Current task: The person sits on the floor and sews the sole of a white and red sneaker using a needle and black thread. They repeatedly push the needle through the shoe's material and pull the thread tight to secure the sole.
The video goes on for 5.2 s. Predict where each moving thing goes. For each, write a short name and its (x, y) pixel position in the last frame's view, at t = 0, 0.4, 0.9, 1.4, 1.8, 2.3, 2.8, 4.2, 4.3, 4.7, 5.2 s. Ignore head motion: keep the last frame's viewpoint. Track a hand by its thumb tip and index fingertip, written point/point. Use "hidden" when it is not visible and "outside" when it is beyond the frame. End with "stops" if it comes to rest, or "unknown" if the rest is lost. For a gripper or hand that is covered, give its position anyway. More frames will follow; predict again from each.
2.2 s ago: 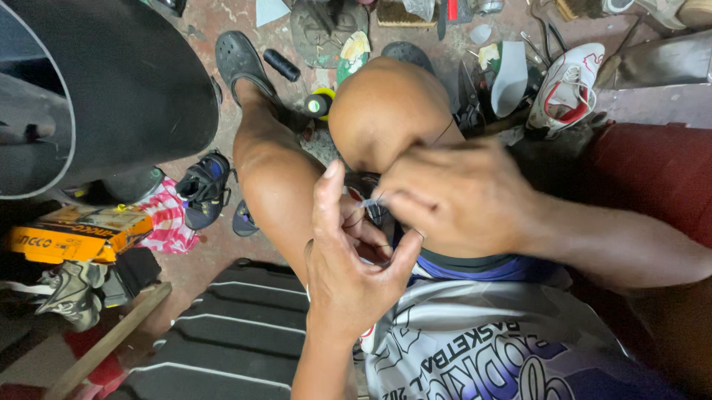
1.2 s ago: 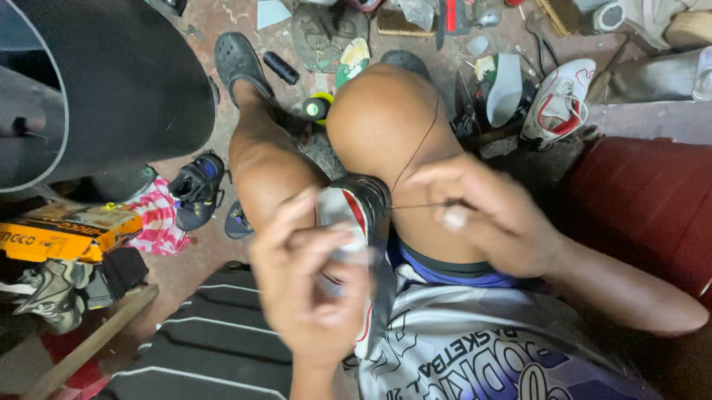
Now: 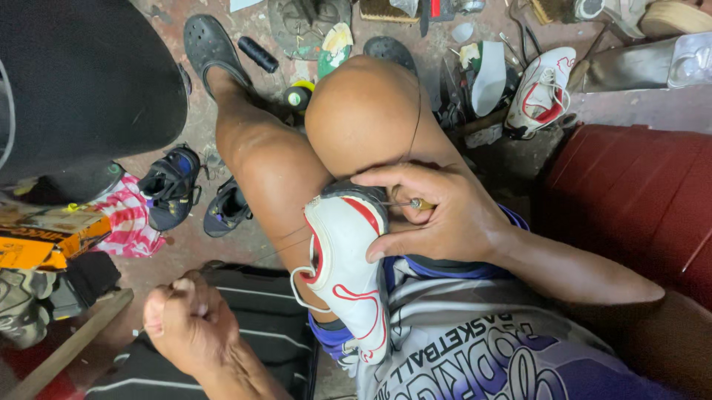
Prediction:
white and red sneaker: (350, 264) (349, 264) (353, 255) (348, 253) (351, 254) (359, 266) (336, 262) (343, 262) (343, 265) (342, 270) (369, 259)
wooden-handled stitching awl: (417, 203) (418, 205) (421, 200) (398, 195) (481, 164) (427, 189) (457, 123) (394, 207) (392, 211) (380, 213) (451, 184)
black sewing thread: (414, 139) (413, 140) (420, 124) (418, 125) (427, 182) (425, 118) (401, 154) (390, 141) (390, 141) (390, 141) (216, 270)
left hand: (201, 279)/(191, 304) (302, 244)/(300, 229) (360, 232)/(366, 215) (324, 224)/(321, 245) (328, 229)/(340, 205) (336, 235)/(348, 220) (307, 239)/(323, 203) (342, 232)/(344, 200) (344, 234)/(346, 203) (350, 237)/(355, 210) (148, 271)/(158, 270)
right hand: (376, 255)/(360, 180) (372, 256)/(357, 177) (392, 263)/(380, 145) (394, 239)/(386, 161) (449, 180)/(452, 189) (400, 191)/(411, 201) (472, 142)/(444, 149) (407, 212)/(380, 204) (401, 215)/(377, 207) (382, 213)/(387, 209) (431, 202)/(427, 197)

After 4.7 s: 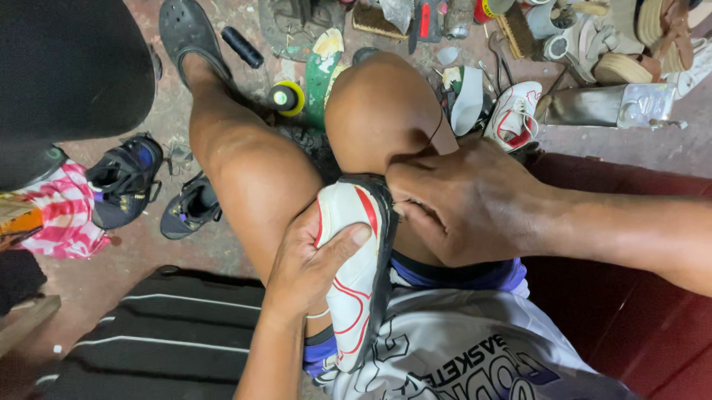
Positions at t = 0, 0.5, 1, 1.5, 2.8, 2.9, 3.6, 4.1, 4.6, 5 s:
white and red sneaker: (356, 264) (377, 256) (397, 249) (377, 248) (370, 242) (370, 244) (368, 238) (373, 242) (379, 190) (436, 222)
wooden-handled stitching awl: (407, 204) (467, 184) (485, 180) (441, 196) (430, 199) (430, 201) (428, 193) (490, 132) (487, 181) (467, 183)
black sewing thread: (434, 133) (238, 253) (255, 236) (458, 117) (453, 117) (452, 119) (455, 117) (467, 156) (480, 109) (493, 164)
left hand: (368, 230)/(370, 204) (138, 256)/(147, 256) (372, 229)/(374, 221) (345, 213)/(359, 201) (366, 215)/(375, 206) (375, 219)/(378, 207) (365, 219)/(375, 211) (341, 213)/(345, 197) (463, 199)/(465, 182) (426, 185)/(419, 140)
right hand: (408, 206)/(415, 201) (445, 201)/(442, 195) (452, 198)/(449, 192) (452, 197)/(439, 193) (449, 208)/(434, 194) (451, 208)/(435, 194) (428, 212)/(442, 184) (470, 153)/(515, 145) (466, 204)/(499, 183) (446, 200)/(448, 179)

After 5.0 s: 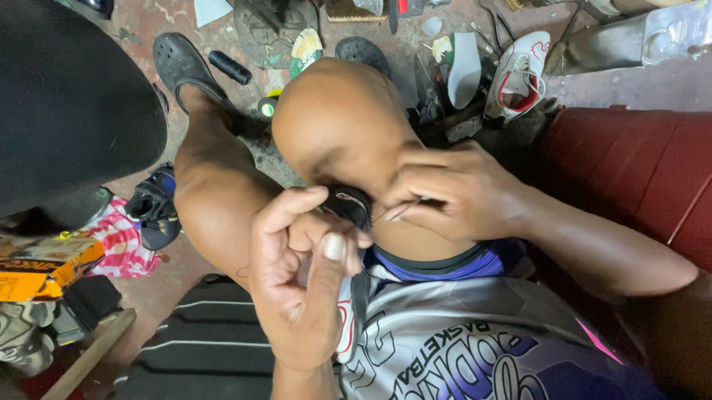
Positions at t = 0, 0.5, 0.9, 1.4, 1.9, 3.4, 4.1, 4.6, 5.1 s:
white and red sneaker: (349, 272) (320, 253) (321, 250) (308, 243) (347, 277) (338, 269) (339, 271) (348, 271) (346, 270)
wooden-handled stitching awl: (414, 203) (430, 222) (569, 32) (497, 121) (417, 220) (404, 215) (425, 211) (429, 177) (416, 176)
black sewing thread: (378, 218) (411, 143) (420, 187) (413, 155) (417, 158) (242, 249) (242, 247) (245, 250) (244, 252)
left hand: (338, 235)/(320, 193) (426, 248)/(390, 170) (433, 235)/(381, 160) (380, 253)/(367, 213) (327, 270)/(335, 246) (345, 246)/(347, 223) (317, 245)/(316, 249) (333, 256)/(350, 238) (340, 267)/(345, 237)
right hand: (393, 225)/(395, 202) (417, 228)/(411, 215) (535, 45)/(547, 26) (429, 205)/(405, 189) (369, 268)/(358, 198) (368, 274)/(353, 171) (408, 226)/(412, 217) (423, 195)/(429, 216) (397, 194)/(411, 214)

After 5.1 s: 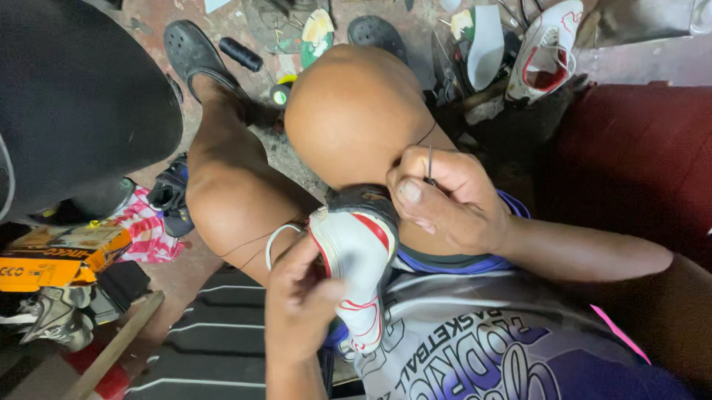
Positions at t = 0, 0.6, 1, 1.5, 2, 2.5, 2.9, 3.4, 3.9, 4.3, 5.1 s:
white and red sneaker: (356, 262) (331, 284) (334, 291) (325, 296) (364, 265) (372, 254) stops
wooden-handled stitching awl: (429, 169) (471, 127) (377, 276) (342, 308) (421, 227) (424, 208) (429, 207) (434, 207) (472, 195) (451, 184) (456, 177)
black sewing thread: (256, 241) (408, 159) (249, 249) (249, 249) (249, 249) (249, 249) (249, 249) (249, 249) (247, 246) (400, 174) (293, 250)
left hand: (350, 259)/(355, 230) (280, 292)/(295, 236) (281, 302)/(297, 248) (289, 315)/(305, 264) (367, 252)/(372, 233) (383, 236)/(383, 216) (383, 237)/(385, 219) (385, 243)/(383, 224) (217, 299)/(204, 292) (341, 255)/(344, 249) (265, 291)/(285, 289)
right hand: (409, 187)/(423, 208) (481, 149)/(448, 142) (420, 268)/(384, 260) (391, 306)/(340, 298) (457, 228)/(419, 218) (445, 208)/(424, 204) (423, 215)/(425, 206) (425, 216)/(420, 201) (450, 213)/(452, 215) (427, 204)/(430, 199) (437, 201)/(427, 201)

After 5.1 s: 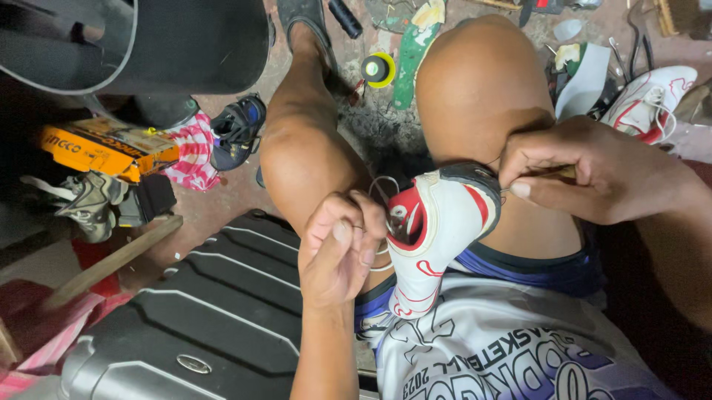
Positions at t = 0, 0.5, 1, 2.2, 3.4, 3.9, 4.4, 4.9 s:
white and red sneaker: (436, 231) (433, 228) (427, 226) (430, 228) (432, 234) (438, 233) (427, 221) (422, 221)
wooden-handled stitching awl: (551, 173) (536, 175) (539, 170) (545, 167) (552, 169) (544, 167) (534, 175) (494, 183)
black sewing thread: (373, 194) (484, 160) (323, 200) (325, 206) (327, 183) (486, 155) (509, 137) (501, 136)
left hand: (351, 217)/(367, 223) (395, 205)/(407, 198) (254, 231)/(263, 232) (264, 257)/(263, 244) (302, 191)/(305, 192) (415, 215)/(421, 204) (373, 186)/(390, 195) (407, 194)/(420, 199)
right hand: (522, 192)/(510, 190) (507, 193)/(499, 184) (508, 186)/(498, 183) (512, 180)/(506, 179) (515, 188)/(516, 186) (510, 186)/(500, 181) (507, 187)/(496, 178) (505, 190)/(499, 179)

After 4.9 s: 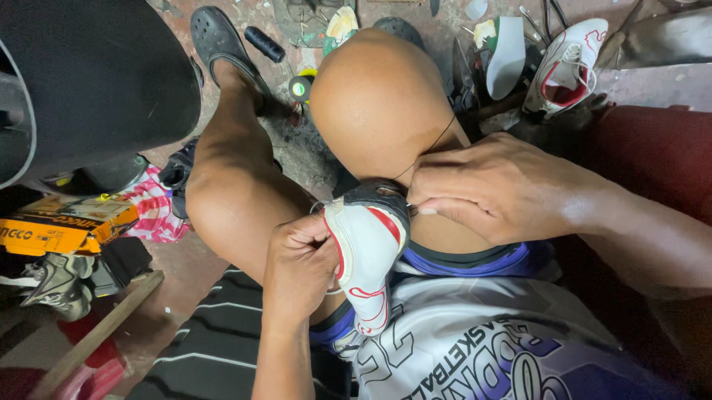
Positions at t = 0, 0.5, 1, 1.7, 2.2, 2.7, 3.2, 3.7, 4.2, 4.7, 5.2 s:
white and red sneaker: (367, 250) (365, 247) (364, 247) (363, 243) (365, 246) (370, 245) (327, 206) (355, 263) (363, 296) (331, 209) (390, 213)
wooden-handled stitching awl: (421, 207) (420, 206) (409, 205) (426, 184) (413, 194) (456, 147) (442, 197) (419, 218) (493, 195) (455, 212) hidden
black sewing thread: (432, 144) (428, 146) (437, 133) (423, 150) (429, 147) (429, 162) (424, 156) (438, 135) (417, 205) (393, 213) (430, 159)
left hand: (348, 226)/(361, 229) (350, 229)/(361, 224) (340, 228)/(354, 225) (349, 213)/(357, 200) (351, 214)/(359, 203) (341, 211)/(349, 199) (411, 235)/(395, 202) (337, 211)/(326, 177) (374, 218)/(371, 152) (425, 231)/(406, 129) (434, 235)/(389, 122)
right hand: (430, 213)/(425, 200) (426, 213)/(422, 202) (418, 226)/(417, 190) (414, 210)/(456, 166) (419, 214)/(420, 174) (461, 167)/(481, 143) (446, 207)/(468, 181) (387, 232)/(398, 197) (454, 212)/(449, 221) (419, 204)/(424, 200) (520, 61)/(510, 63)

